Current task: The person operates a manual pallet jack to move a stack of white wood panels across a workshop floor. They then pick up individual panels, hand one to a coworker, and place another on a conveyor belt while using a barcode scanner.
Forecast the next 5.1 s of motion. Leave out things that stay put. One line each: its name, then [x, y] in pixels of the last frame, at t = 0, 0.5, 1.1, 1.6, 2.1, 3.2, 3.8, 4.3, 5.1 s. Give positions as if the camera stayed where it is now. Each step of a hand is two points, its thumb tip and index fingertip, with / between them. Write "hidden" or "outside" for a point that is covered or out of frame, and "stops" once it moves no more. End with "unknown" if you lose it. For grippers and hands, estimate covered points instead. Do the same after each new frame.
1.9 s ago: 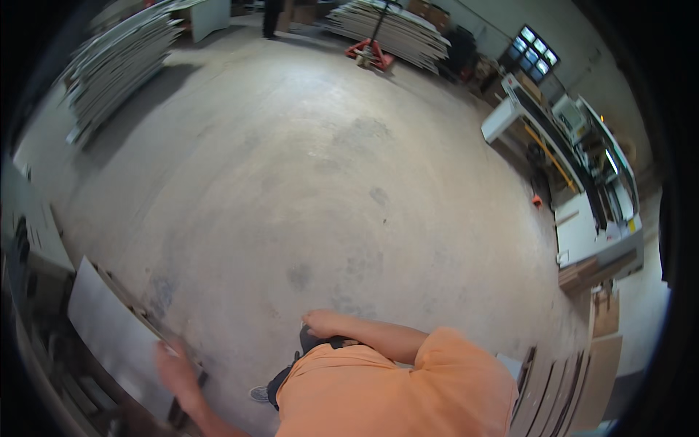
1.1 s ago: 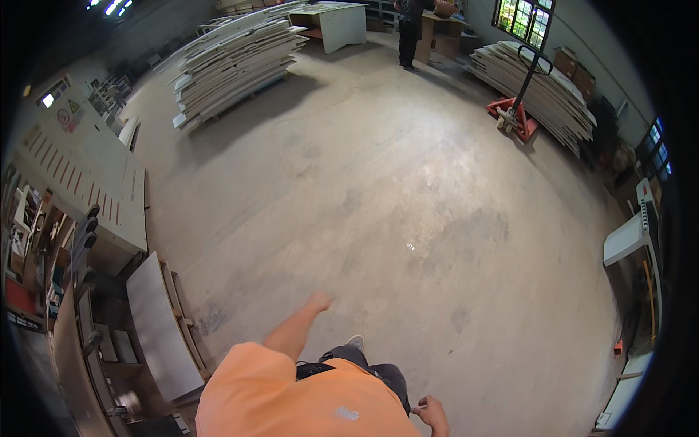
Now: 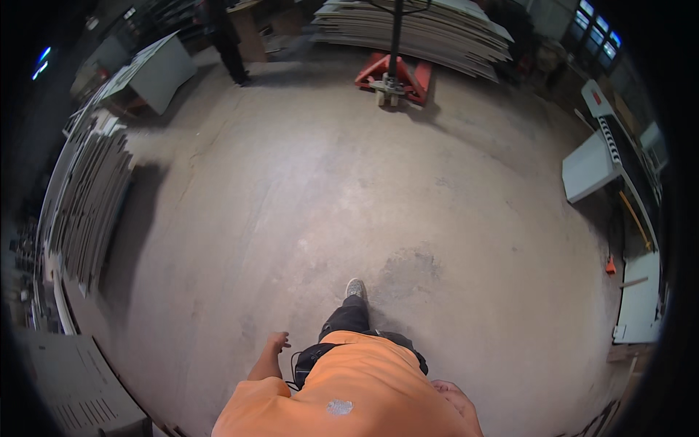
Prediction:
red manual pallet jack: [393, 74] [393, 74] [393, 74] [393, 74] [387, 66] [391, 92] [406, 117] [399, 158] [435, 228]
left hand: [287, 333]/[287, 338] [306, 173]/[298, 179] [299, 73]/[290, 73] [365, 0]/outside [387, 62]/[372, 70] [382, 179]/[375, 171] [396, 215]/[392, 211] [419, 266]/[413, 261] [424, 342]/[418, 336]
right hand: [432, 389]/[426, 386] [371, 311]/[374, 311] [359, 246]/[361, 249] [394, 284]/[390, 286] [444, 103]/[449, 97] [355, 175]/[357, 177] [381, 243]/[387, 238] [456, 309]/[452, 300] [469, 322]/[468, 314]

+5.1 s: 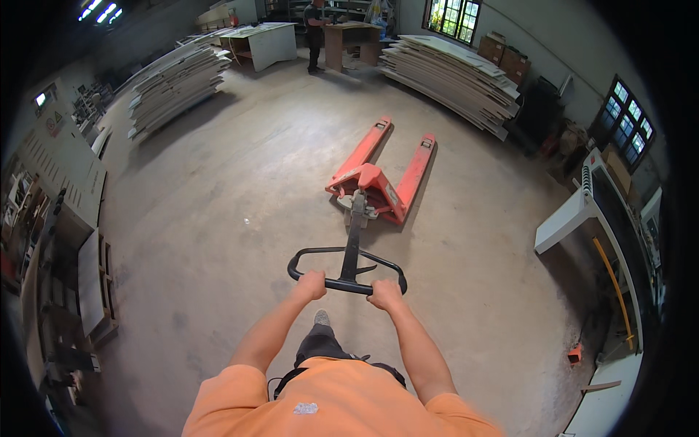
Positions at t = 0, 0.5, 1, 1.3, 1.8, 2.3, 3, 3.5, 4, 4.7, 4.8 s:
red manual pallet jack: [369, 184] [360, 200] [366, 234] [371, 286] [401, 366] [427, 415] [431, 432] [465, 402] [466, 345] [441, 261] [437, 251]
left hand: [320, 288]/[319, 281] [342, 331]/[338, 326] [349, 384]/[345, 378] [389, 427]/[387, 420] outside outside outside [515, 379]/[502, 382] [524, 314]/[518, 315] [509, 259]/[506, 259] [498, 256]/[497, 257]
right hand: [372, 297]/[376, 291] [400, 327]/[402, 322] [406, 382]/[410, 371] [445, 406]/[451, 397] [529, 382]/[538, 379] [563, 418]/[567, 420] outside outside [600, 305]/[600, 308] [549, 182]/[550, 189] [529, 164]/[530, 170]

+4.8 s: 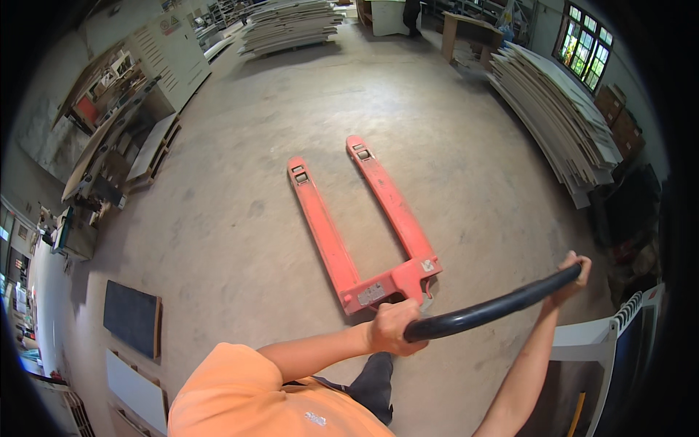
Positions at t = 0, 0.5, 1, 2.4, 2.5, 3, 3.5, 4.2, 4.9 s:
red manual pallet jack: [398, 282] [356, 213] [319, 160] [280, 86] [277, 81] [278, 67] [277, 58] [277, 48] [280, 53]
left hand: [422, 328]/[412, 325] [333, 244]/[325, 235] [272, 160]/[268, 163] [258, 76]/[252, 77] [257, 72]/[252, 73] [249, 65]/[246, 67] [263, 51]/[260, 53] [265, 49]/[262, 49] [268, 81]/[269, 79]
right hand: [572, 255]/[569, 265] [454, 132]/[460, 141] [384, 96]/[390, 97] [331, 54]/[332, 53] [328, 46]/[330, 45] [311, 40]/[312, 39] [319, 29]/[320, 29] [312, 30]/[314, 29] [320, 69]/[319, 67]

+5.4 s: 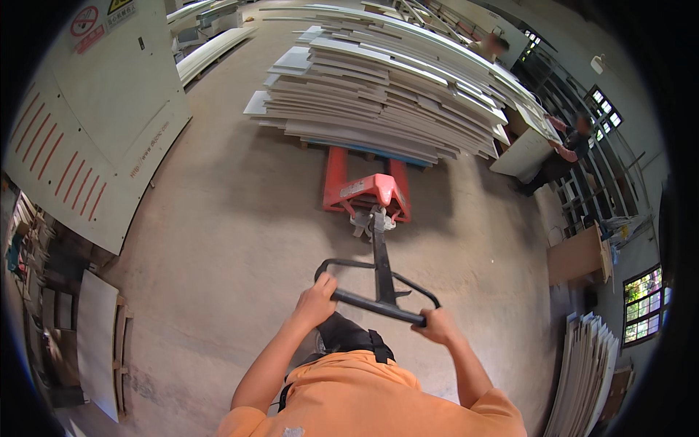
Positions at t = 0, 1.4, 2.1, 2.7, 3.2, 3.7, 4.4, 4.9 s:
red manual pallet jack: [374, 191] [406, 232] [390, 218] [364, 192] [378, 189] [388, 190] [386, 202] [386, 196]
left hand: [332, 298]/[333, 287] [294, 244]/[292, 244] [258, 284]/[259, 283] [244, 291]/[244, 284] [297, 246]/[292, 241] [391, 206]/[384, 206] [362, 207]/[355, 205] [294, 241]/[288, 237]
right hand: [414, 328]/[424, 323] [428, 335]/[436, 339] [336, 328]/[345, 330] [388, 225]/[402, 232] [282, 277]/[296, 282] [397, 257]/[398, 276] [369, 279]/[367, 293] [300, 295]/[301, 310]

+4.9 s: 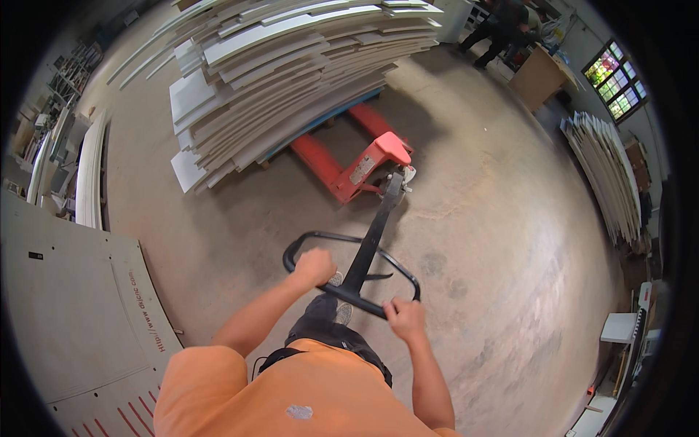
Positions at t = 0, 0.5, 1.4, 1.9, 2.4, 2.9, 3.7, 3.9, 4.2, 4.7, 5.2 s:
red manual pallet jack: [378, 158] [379, 172] [385, 165] [382, 165] [391, 166] [378, 170] [384, 167] [379, 167] [385, 170] [385, 168] [395, 176]
left hand: [335, 262]/[323, 262] [361, 183]/[348, 183] [377, 168]/[366, 169] [338, 289]/[330, 286] [364, 180]/[354, 179] [335, 268]/[324, 261] [374, 275]/[371, 274] [404, 204]/[402, 201] [413, 204]/[412, 201] [366, 284]/[365, 283] [424, 187]/[421, 187]
right hand: [389, 300]/[397, 308] [436, 227]/[435, 238] [448, 210]/[451, 221] [385, 314]/[391, 325] [431, 222]/[432, 235] [389, 291]/[393, 299] [427, 296]/[430, 305] [472, 235]/[471, 244] [489, 235]/[489, 247] [419, 300]/[421, 303] [484, 216]/[485, 223]

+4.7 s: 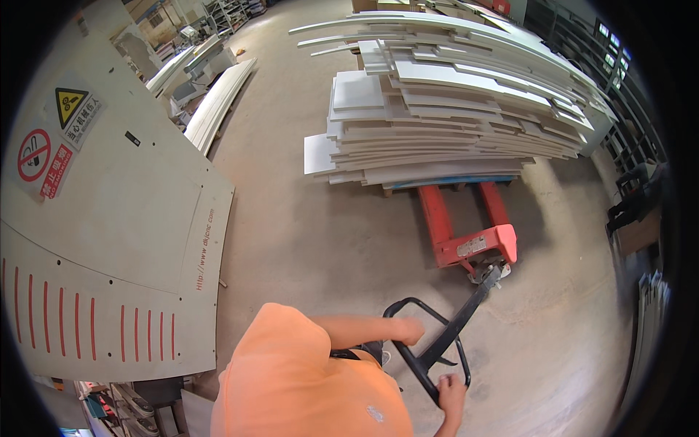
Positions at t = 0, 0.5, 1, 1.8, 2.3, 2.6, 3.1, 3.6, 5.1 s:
red manual pallet jack: [486, 243] [493, 254] [490, 245] [486, 241] [477, 244] [478, 250] [495, 260] [499, 267] [543, 312]
stack of white wood panels on a blue pallet: [448, 111] [448, 111] [448, 111] [448, 111] [481, 134] [480, 147] [510, 167] [536, 187] [569, 224]
left hand: [413, 337]/[412, 335] [512, 277]/[508, 275] [380, 338]/[378, 327] [355, 322]/[351, 311] [341, 271]/[331, 263] [355, 295]/[340, 301] [409, 304]/[396, 316] [429, 341]/[421, 342] [484, 375]/[470, 372]
right hand: [447, 377]/[446, 380] [546, 329]/[543, 337] [405, 372]/[405, 379] [377, 350]/[372, 373] [377, 317]/[374, 329] [408, 331]/[408, 334] [472, 331]/[468, 327] [499, 332]/[494, 329] [533, 355]/[528, 349]

